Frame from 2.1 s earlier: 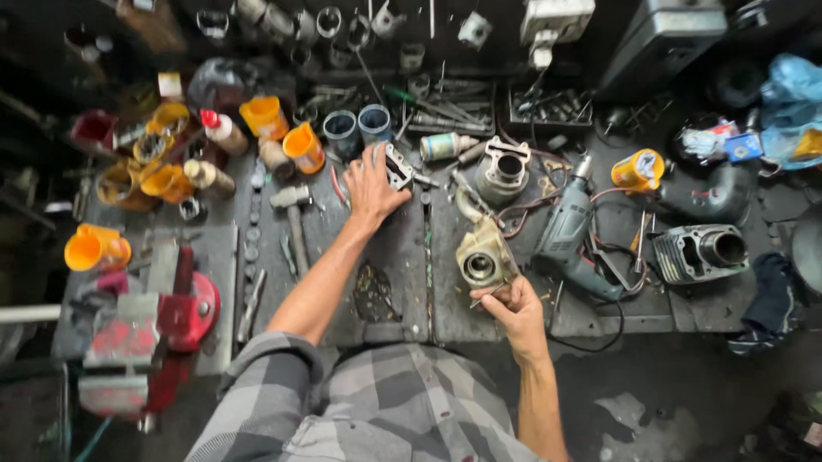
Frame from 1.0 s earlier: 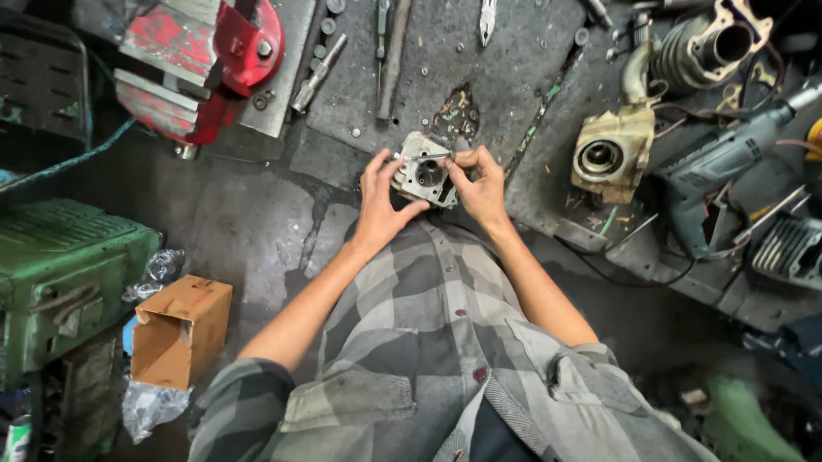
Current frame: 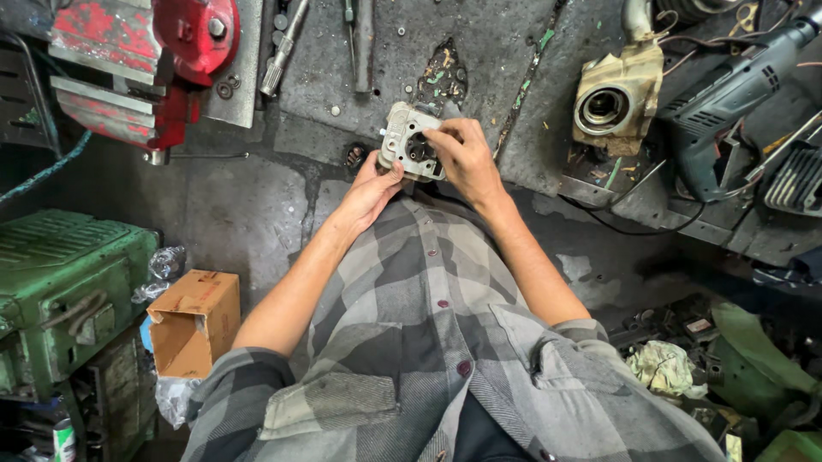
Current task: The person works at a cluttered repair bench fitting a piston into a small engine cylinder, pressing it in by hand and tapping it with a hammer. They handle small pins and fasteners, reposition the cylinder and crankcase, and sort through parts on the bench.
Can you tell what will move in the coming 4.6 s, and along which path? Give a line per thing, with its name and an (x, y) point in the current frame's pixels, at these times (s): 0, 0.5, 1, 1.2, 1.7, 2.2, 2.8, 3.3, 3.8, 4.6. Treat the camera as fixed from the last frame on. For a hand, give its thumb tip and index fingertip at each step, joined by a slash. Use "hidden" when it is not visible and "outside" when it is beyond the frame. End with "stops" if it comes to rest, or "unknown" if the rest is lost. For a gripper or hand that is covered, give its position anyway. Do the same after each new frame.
thin engine valve: (421, 139) (420, 152) (451, 129) (429, 142) (421, 150) stops
right hand: (433, 144)/(426, 129) (435, 165)/(422, 150) (446, 134)/(458, 121) (432, 143)/(442, 140) (431, 159)/(431, 152) (429, 169)/(422, 148) (420, 163)/(422, 145) stops

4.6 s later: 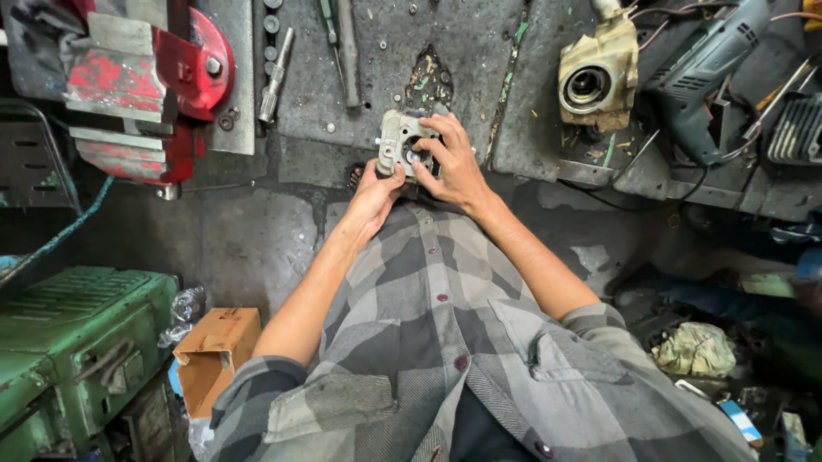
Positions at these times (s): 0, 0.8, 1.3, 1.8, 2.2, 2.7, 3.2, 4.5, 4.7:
silver cylinder head: (411, 145) (416, 101) (423, 47) (419, 50) (433, 136) (422, 154) stops
thin engine valve: (414, 154) (521, 70) outside hidden hidden hidden hidden hidden hidden
thin engine valve: hidden hidden hidden hidden (467, 97) (434, 158) stops
left hand: (403, 164)/(397, 156) (408, 106)/(382, 77) (442, 97)/(424, 20) (429, 97)/(416, 7) (418, 177)/(432, 123) (412, 196)/(368, 146) (407, 169)/(415, 163) (409, 162)/(414, 162) (410, 161)/(414, 163)
right hand: (416, 165)/(420, 148) (513, 86)/(525, 71) outside outside (471, 102)/(482, 51) (435, 157)/(441, 144) (444, 176)/(429, 165) (435, 165)/(435, 153) (433, 165)/(434, 154)

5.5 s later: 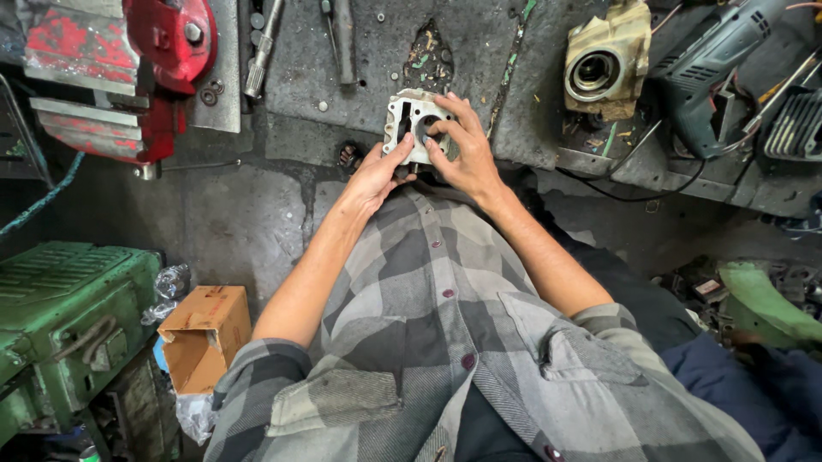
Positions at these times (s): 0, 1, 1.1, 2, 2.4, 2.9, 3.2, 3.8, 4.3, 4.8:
right hand: (431, 143)/(434, 132) (432, 155)/(433, 130) (431, 158)/(434, 132) (433, 151)/(434, 118) (434, 148)/(438, 109) (433, 146)/(440, 111) (433, 144)/(441, 115) (433, 144)/(441, 118) (434, 142)/(441, 120) (650, 10)/outside

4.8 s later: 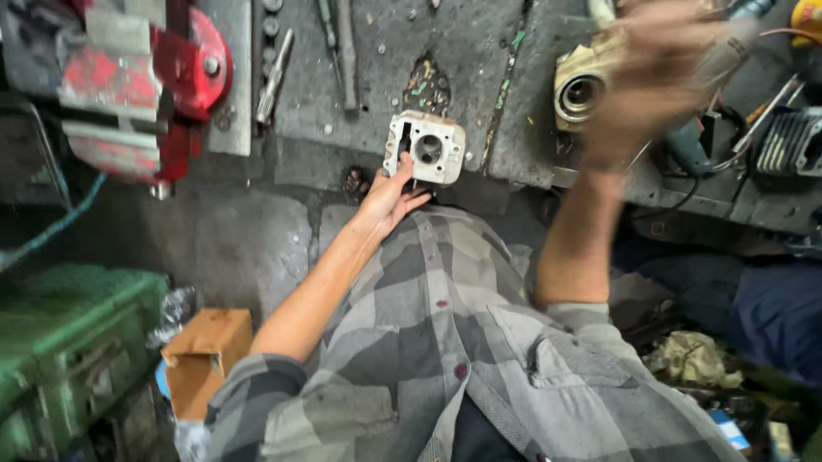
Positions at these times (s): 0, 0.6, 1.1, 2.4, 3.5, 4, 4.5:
thin engine valve: (430, 153) (434, 148) (429, 154) (426, 156) outside outside hidden
left hand: (407, 154)/(415, 154) (404, 155)/(412, 156) (404, 154)/(412, 153) (403, 153)/(406, 157) (404, 148)/(409, 145) (400, 154)/(405, 146) (411, 141)/(387, 144)
right hand: (620, 35)/(629, 26) (440, 138)/(452, 136) (441, 169)/(433, 146) (432, 162)/(435, 150) outside outside outside

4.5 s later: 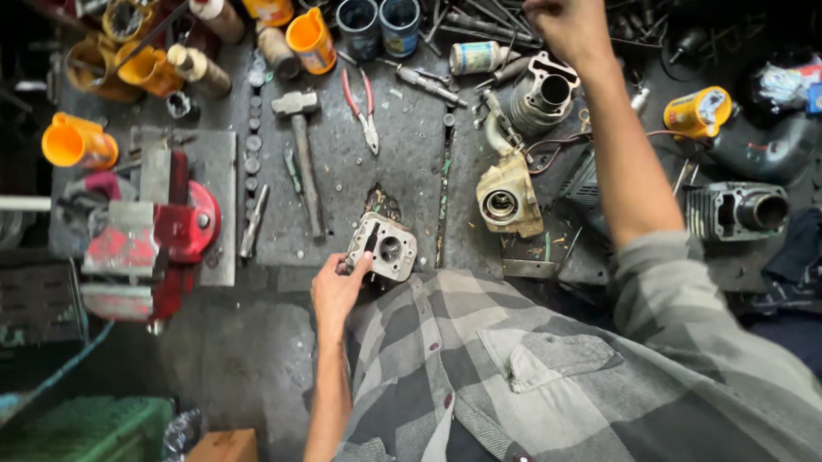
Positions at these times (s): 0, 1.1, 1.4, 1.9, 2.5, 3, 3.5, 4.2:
silver cylinder head: (383, 246) (329, 111) stops
left hand: (368, 257)/(351, 260) (323, 200)/(329, 191) (332, 192)/(339, 183) (329, 201)/(336, 192) (336, 202)/(343, 194) (345, 199)/(351, 191) (354, 196)/(361, 187) (352, 197)/(360, 189)
right hand: (532, 7)/outside (512, 55)/(521, 45) (510, 62)/(538, 46) (512, 63)/(547, 46) (540, 15)/(545, 13) (487, 65)/(495, 59) (472, 122)/(487, 104) (499, 21)/(508, 16)

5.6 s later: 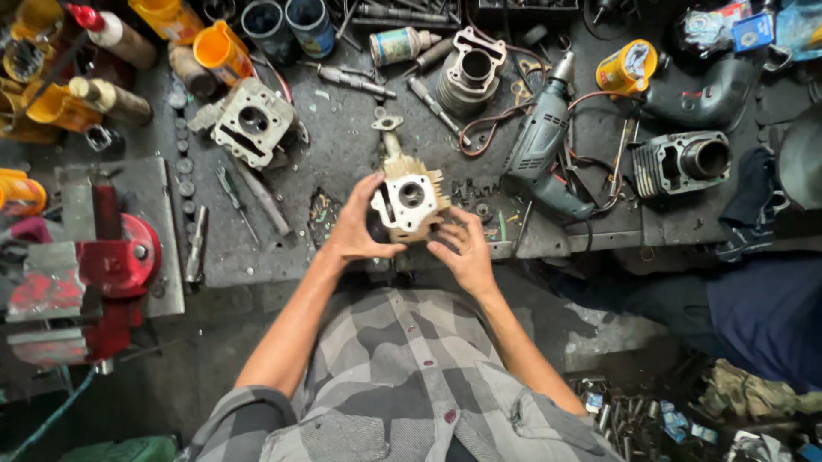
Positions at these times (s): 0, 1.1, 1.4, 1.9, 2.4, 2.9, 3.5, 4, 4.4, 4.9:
tan cylinder head with intake pipe: (411, 199) (391, 212) (389, 211) (388, 226) (393, 224) (393, 224) (393, 224) (393, 223) (393, 206) (393, 207)
small sledge hammer: (247, 176) (247, 176) (247, 176) (247, 176) (247, 176) (219, 162) (581, 270) (473, 223) (433, 146) (427, 160)
steel punch: (355, 82) (355, 82) (300, 113) (264, 347) (249, 387) (227, 406) (302, 310) hidden hidden hidden
left hand: (400, 248)/(380, 177) (338, 103)/(334, 81) (303, 127)/(282, 116) (222, 333)/(240, 320) (209, 379)/(228, 363) (190, 389)/(214, 376) (290, 270)/(305, 264) (405, 273)/(370, 217) (397, 257)/(364, 196) (382, 256)/(361, 196)
right hand: (430, 247)/(451, 209) (378, 258)/(433, 195) (380, 258)/(429, 193) (383, 271)/(393, 221) (237, 211)/(250, 177) (232, 241)/(229, 220) (504, 277)/(508, 259) (468, 251)/(468, 241) (433, 166)/(444, 145) (384, 252)/(432, 194)

